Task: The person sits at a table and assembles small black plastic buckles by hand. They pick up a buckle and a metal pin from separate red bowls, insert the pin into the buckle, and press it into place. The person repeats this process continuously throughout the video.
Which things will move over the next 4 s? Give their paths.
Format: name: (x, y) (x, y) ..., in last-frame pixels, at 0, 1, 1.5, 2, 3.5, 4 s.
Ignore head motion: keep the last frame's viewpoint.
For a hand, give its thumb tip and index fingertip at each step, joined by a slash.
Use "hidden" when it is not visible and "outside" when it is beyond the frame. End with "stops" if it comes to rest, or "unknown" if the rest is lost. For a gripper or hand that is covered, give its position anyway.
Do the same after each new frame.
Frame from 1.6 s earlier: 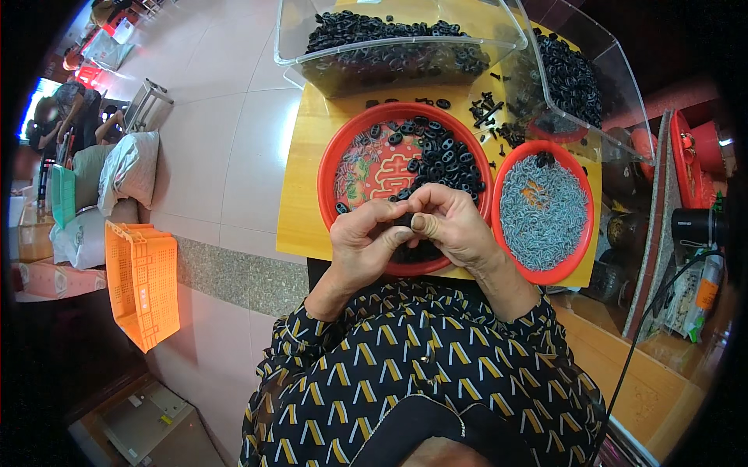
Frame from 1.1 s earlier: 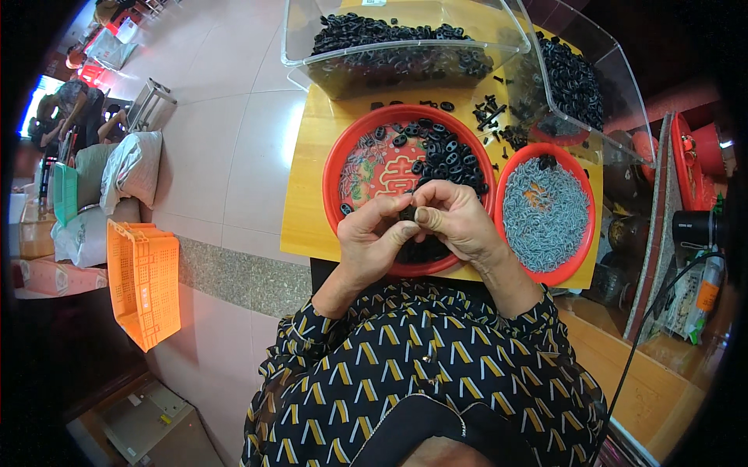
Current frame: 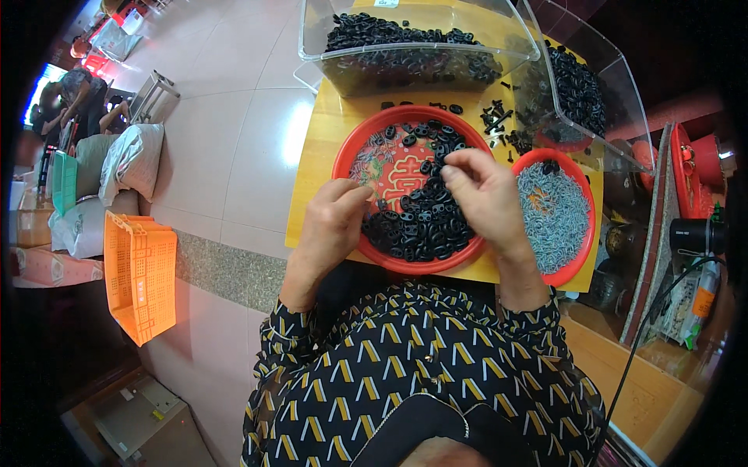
left hand: (364, 203)/(369, 192) (356, 188)/(359, 174) (366, 184)/(364, 179) (375, 186)/(375, 172) (388, 195)/(387, 203) (384, 192)/(389, 198)
right hand: (451, 168)/(449, 161) (423, 223)/(419, 214) (426, 222)/(422, 217) (421, 219)/(420, 218) (397, 204)/(397, 208) (400, 195)/(400, 195)

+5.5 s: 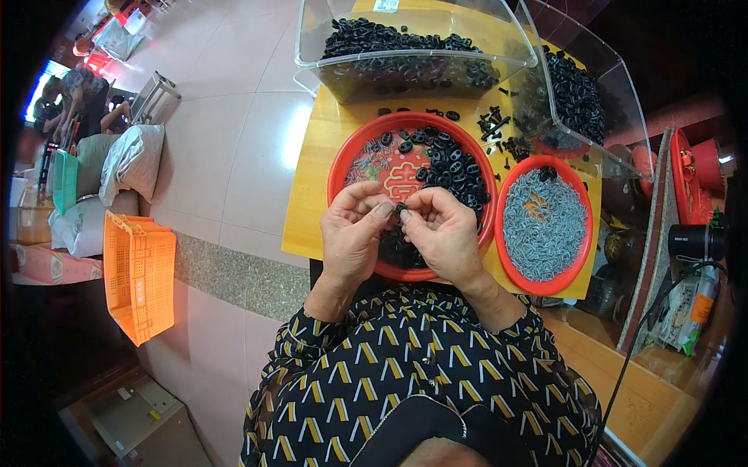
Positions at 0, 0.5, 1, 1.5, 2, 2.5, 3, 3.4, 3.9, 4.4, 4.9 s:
small black buckle insert: (401, 209) (405, 208) (445, 198) (445, 207) (424, 213) (419, 217) (421, 218) (418, 218) (417, 218) hidden hidden
small metal pin: (393, 205) (400, 204) (444, 191) (438, 203) (417, 213) (413, 217) hidden hidden hidden hidden hidden
black oval plastic buckle: (406, 147) (406, 147) (407, 146) (414, 161) (402, 209) (403, 214) (408, 215) (409, 216) (410, 219) (411, 221) (413, 225)
left hand: (386, 206)/(378, 185) (396, 210)/(389, 193) (399, 155)/(404, 146) (414, 162)/(417, 148) (396, 211)/(403, 192) (396, 217)/(404, 198) (402, 219)/(408, 200) (403, 219)/(409, 200) (405, 224)/(408, 201) (403, 228)/(410, 206) (405, 232)/(412, 211)
right hand: (404, 214)/(407, 206) (408, 214)/(409, 208) (448, 197)/(443, 189) (453, 203)/(448, 199) (426, 218)/(427, 210) (423, 217)/(424, 212) (424, 217)/(426, 213) (424, 218)/(425, 213) (421, 215)/(422, 216) (427, 219)/(419, 211) (427, 223)/(418, 215)

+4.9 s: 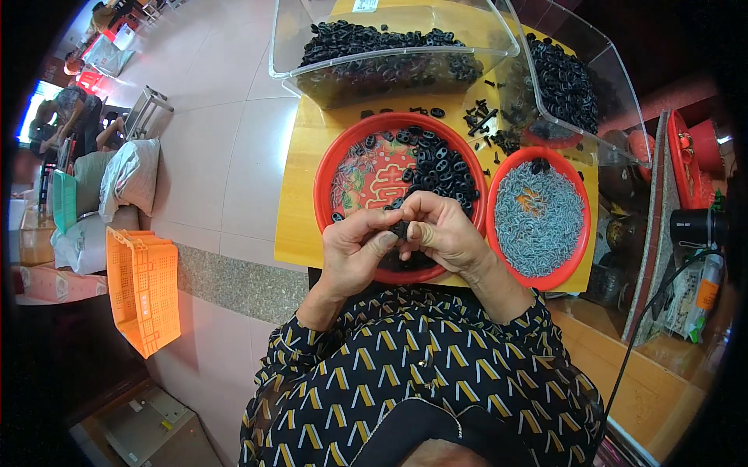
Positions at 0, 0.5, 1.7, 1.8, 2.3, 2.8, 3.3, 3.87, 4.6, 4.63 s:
small black buckle insert: hidden hidden hidden hidden hidden hidden hidden (415, 209) (392, 221) (392, 220)
left hand: (392, 235)/(397, 214) (386, 224)/(391, 200) (364, 215)/(367, 207) (362, 214)/(366, 205) (326, 210)/(325, 199) (354, 223)/(357, 222) (359, 220)/(364, 214) (359, 210)/(362, 199) (374, 216)/(378, 212) (374, 217)/(379, 213)
right hand: (412, 226)/(403, 218) (412, 209)/(400, 209) (428, 145)/(427, 143) (414, 144)/(410, 139) (395, 155)/(396, 145) (407, 179)/(409, 171) (415, 201)/(420, 197) (420, 207)/(413, 201) (399, 227)/(397, 215) (398, 227)/(397, 215)

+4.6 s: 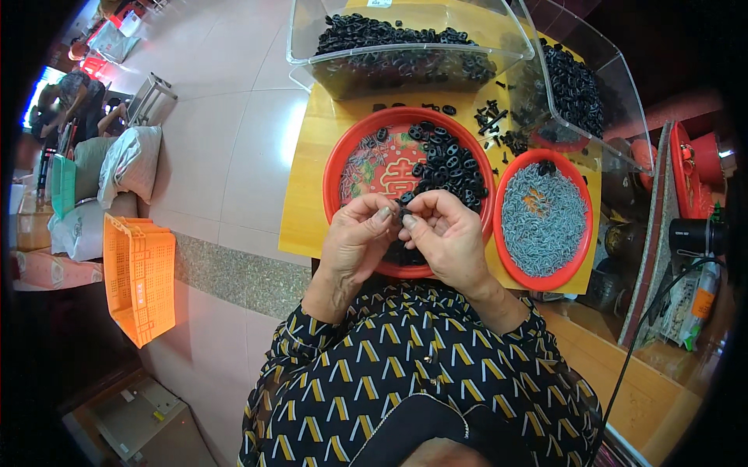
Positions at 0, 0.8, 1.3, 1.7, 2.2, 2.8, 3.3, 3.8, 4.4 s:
small black buckle insert: (403, 214) (404, 217) (414, 211) (447, 194) (446, 199) (415, 206) (412, 206) (423, 214) (415, 225)
small metal pin: (394, 209) (401, 213) (412, 208) (444, 188) (440, 193) (410, 200) (407, 198) (417, 209) hidden
black oval plastic buckle: hidden hidden hidden hidden (408, 175) (398, 206) (396, 215) (397, 227) (393, 223)
left hand: (385, 209)/(390, 206) (392, 213)/(396, 213) (405, 209)/(409, 206) (406, 178)/(410, 161) (410, 181)/(410, 166) (391, 210)/(391, 199) (398, 224)/(400, 203) (394, 235)/(399, 212) (389, 237)/(393, 208)
right hand: (409, 221)/(408, 209) (409, 221)/(409, 213) (418, 213)/(420, 211) (452, 195)/(447, 186) (449, 198)/(446, 194) (424, 205)/(419, 200) (422, 204)/(417, 200) (430, 211)/(425, 207) (419, 228)/(421, 220)

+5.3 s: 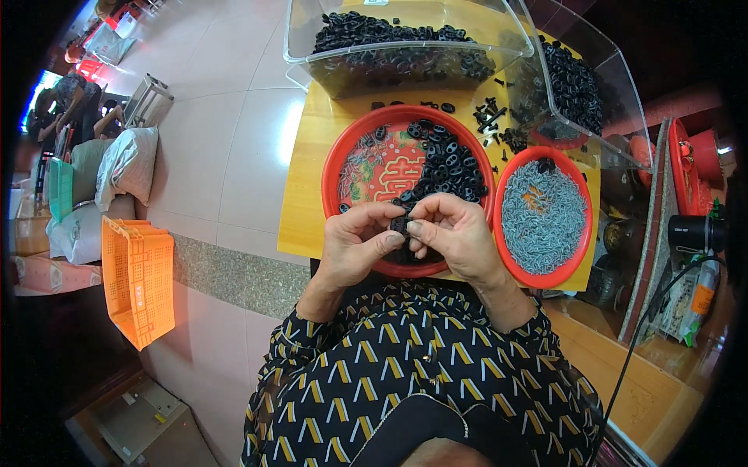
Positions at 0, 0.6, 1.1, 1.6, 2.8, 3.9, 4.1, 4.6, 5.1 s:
black oval plastic buckle: (400, 225) (403, 225) (397, 220) (522, 114) hidden hidden hidden hidden hidden
left hand: (399, 239)/(400, 211) (405, 235)/(406, 214) (394, 233)/(394, 205) (368, 226)/(362, 196) (333, 216)/(331, 201) (335, 201)/(332, 189) (349, 181)/(351, 171) (367, 183)/(365, 176) (383, 200)/(382, 202)
right hand: (412, 227)/(412, 220) (409, 226)/(411, 221) (424, 206)/(413, 210) (526, 139)/(513, 142) (391, 220)/(388, 203) (410, 214)/(415, 207) (425, 216)/(436, 211) (425, 221)/(423, 212) (432, 205)/(427, 195)

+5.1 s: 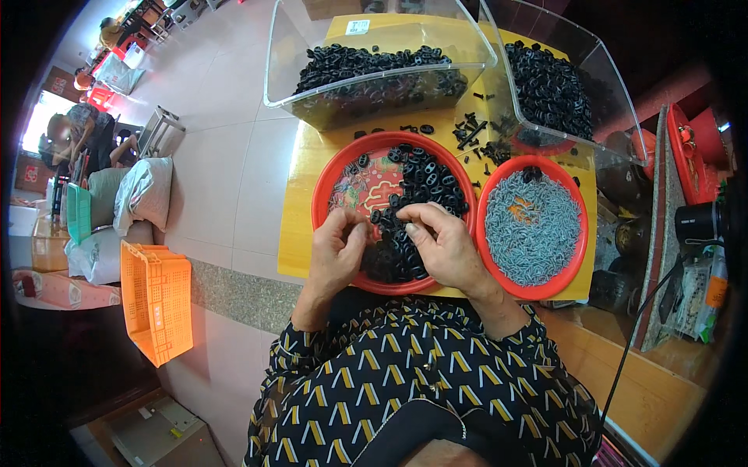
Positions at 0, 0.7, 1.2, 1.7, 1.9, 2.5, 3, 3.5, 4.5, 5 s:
small black buckle insert: hidden (408, 231) (394, 242) (387, 246) (390, 244) (396, 239) (401, 239) (433, 234) (431, 240) (420, 238)
small metal pin: hidden (390, 229) (382, 235) (383, 239) (387, 240) (395, 235) (400, 233) (435, 229) (431, 234) (418, 232)
left hand: (366, 224)/(365, 226) (384, 230)/(387, 230) (373, 234)/(377, 228) (376, 238)/(376, 221) (380, 239)/(376, 224) (391, 235)/(387, 227) (391, 237)/(390, 223) (360, 217)/(362, 206) (380, 215)/(385, 202) (382, 227)/(381, 215)
right hand: (411, 226)/(405, 217) (416, 228)/(410, 228) (401, 245)/(397, 234) (393, 245)/(393, 237) (396, 245)/(398, 238) (400, 237)/(401, 232) (408, 235)/(404, 232) (439, 231)/(437, 230) (437, 236)/(436, 234) (424, 236)/(421, 230)

